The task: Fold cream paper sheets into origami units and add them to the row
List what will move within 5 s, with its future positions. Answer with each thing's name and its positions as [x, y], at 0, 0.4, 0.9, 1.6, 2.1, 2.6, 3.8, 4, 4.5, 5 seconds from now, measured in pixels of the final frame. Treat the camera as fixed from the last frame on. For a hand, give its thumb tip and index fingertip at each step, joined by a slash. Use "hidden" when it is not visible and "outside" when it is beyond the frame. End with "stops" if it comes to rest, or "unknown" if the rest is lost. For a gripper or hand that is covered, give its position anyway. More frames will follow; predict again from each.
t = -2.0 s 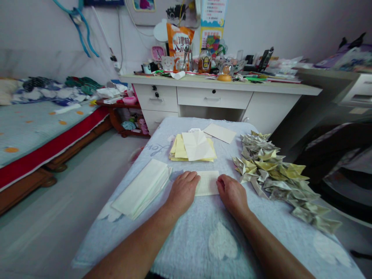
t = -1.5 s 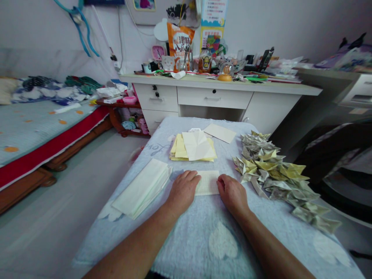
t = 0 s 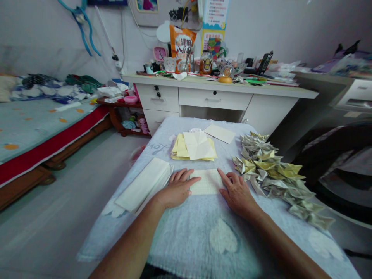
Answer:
left hand: [187, 192]/[200, 179] [187, 199]/[201, 179] [199, 196]/[205, 188] [198, 183]/[203, 184] [196, 187]/[200, 184] [197, 193]/[200, 189] [195, 193]/[199, 187] [199, 194]/[199, 187] [200, 188]/[199, 188] [200, 187]/[199, 188]
right hand: [223, 188]/[219, 170] [222, 194]/[217, 177] [214, 194]/[209, 185] [227, 195]/[216, 189] [214, 203]/[210, 202] [213, 192]/[214, 195] [213, 192]/[216, 196] [213, 191]/[216, 195] [214, 189]/[217, 193] [214, 188]/[217, 193]

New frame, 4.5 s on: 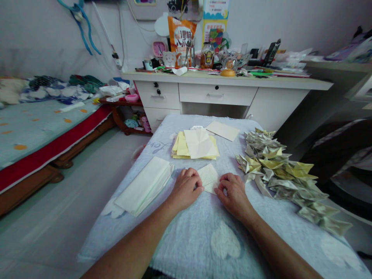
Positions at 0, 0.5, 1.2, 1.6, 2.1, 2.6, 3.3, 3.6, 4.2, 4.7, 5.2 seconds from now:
cream paper sheet: [209, 178] [209, 178] [209, 178] [209, 175] [210, 179] [212, 181] [206, 178] [205, 168] [210, 167] [214, 170] [210, 180]
left hand: [202, 188]/[201, 188] [202, 187]/[200, 188] [202, 187]/[200, 187] [200, 186]/[201, 186] [199, 186]/[200, 186] [199, 187]/[203, 175] [198, 181]/[205, 167] [198, 175]/[202, 172] [200, 176]/[202, 172] [195, 182]/[206, 175] [207, 197]/[209, 199]
right hand: [216, 189]/[219, 193] [216, 188]/[219, 193] [217, 188]/[218, 190] [212, 194]/[201, 190] [220, 203]/[211, 197] [229, 204]/[225, 204] [215, 185]/[221, 164] [218, 179]/[236, 159] [218, 179]/[228, 163] [218, 179]/[226, 164] [216, 185]/[222, 163]

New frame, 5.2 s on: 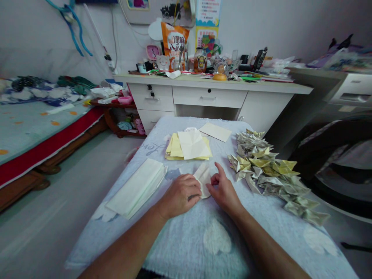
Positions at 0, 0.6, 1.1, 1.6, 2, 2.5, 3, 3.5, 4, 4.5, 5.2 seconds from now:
left hand: [200, 196]/[202, 198] [199, 189]/[197, 192] [196, 186]/[193, 191] [195, 186]/[193, 191] [194, 186]/[194, 190] [197, 188]/[203, 182] [196, 188]/[203, 182] [198, 192]/[201, 177] [185, 192]/[195, 175] [199, 193]/[194, 175] [200, 188]/[200, 171]
right hand: [209, 184]/[214, 163] [210, 194]/[207, 195] [205, 189]/[207, 191] [206, 190]/[205, 187] [206, 189]/[205, 187] [203, 189]/[205, 187] [208, 191]/[205, 185] [211, 190]/[205, 186] [212, 192]/[205, 186] [213, 184]/[211, 177] [206, 184]/[211, 163]

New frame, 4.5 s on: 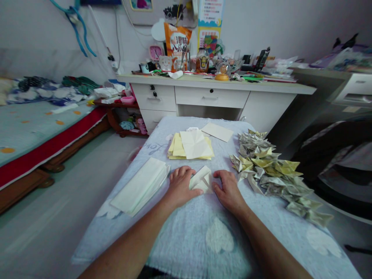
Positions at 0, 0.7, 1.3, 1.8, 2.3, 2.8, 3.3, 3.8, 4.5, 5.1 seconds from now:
cream paper sheet: [202, 181] [203, 181] [204, 185] [208, 192] [199, 184] [199, 183] [199, 185] [201, 184] [202, 185] [202, 187]
left hand: [201, 192]/[196, 174] [202, 187]/[202, 171] [205, 186]/[203, 176] [195, 188]/[202, 190] [192, 185]/[198, 179] [195, 190]/[199, 180] [194, 199]/[202, 182] [194, 194]/[198, 187] [196, 192]/[200, 191] [196, 186]/[193, 189]
right hand: [215, 183]/[213, 176] [208, 183]/[213, 163] [210, 178]/[213, 184] [208, 181]/[212, 172] [208, 190]/[204, 185] [206, 194]/[203, 184] [211, 195]/[203, 185] [208, 189]/[206, 189] [207, 191]/[204, 191] [210, 183]/[213, 186]

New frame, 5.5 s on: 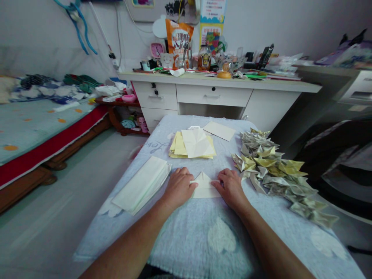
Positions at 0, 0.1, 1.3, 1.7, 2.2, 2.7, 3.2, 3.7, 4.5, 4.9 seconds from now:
cream paper sheet: [203, 187] [203, 187] [202, 187] [203, 187] [205, 177] [217, 176] [212, 180] [207, 180] stops
left hand: [197, 185]/[193, 186] [195, 184]/[191, 184] [192, 187]/[192, 181] [191, 187]/[193, 181] [195, 180]/[195, 176] [206, 187]/[205, 178] [204, 187]/[207, 169] [198, 188]/[201, 186] [200, 189]/[198, 191] [198, 185]/[196, 189]
right hand: [213, 181]/[217, 185] [213, 181]/[218, 183] [210, 184]/[212, 175] [221, 184]/[214, 174] [217, 179]/[220, 167] [213, 177]/[212, 169] [219, 182]/[217, 180] [222, 186]/[213, 180] [217, 186]/[214, 187] [217, 179]/[217, 184]

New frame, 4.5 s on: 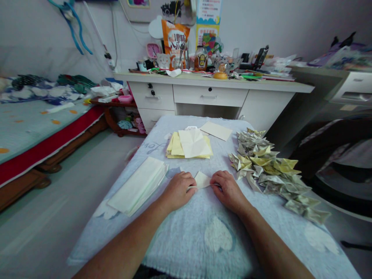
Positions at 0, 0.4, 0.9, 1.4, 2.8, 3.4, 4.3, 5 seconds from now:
right hand: [214, 186]/[211, 186] [214, 179]/[214, 183] [223, 185]/[218, 185] [215, 183]/[214, 184] [215, 178]/[215, 181] [214, 179]/[216, 182] [215, 182]/[209, 182] [201, 182]/[208, 180]

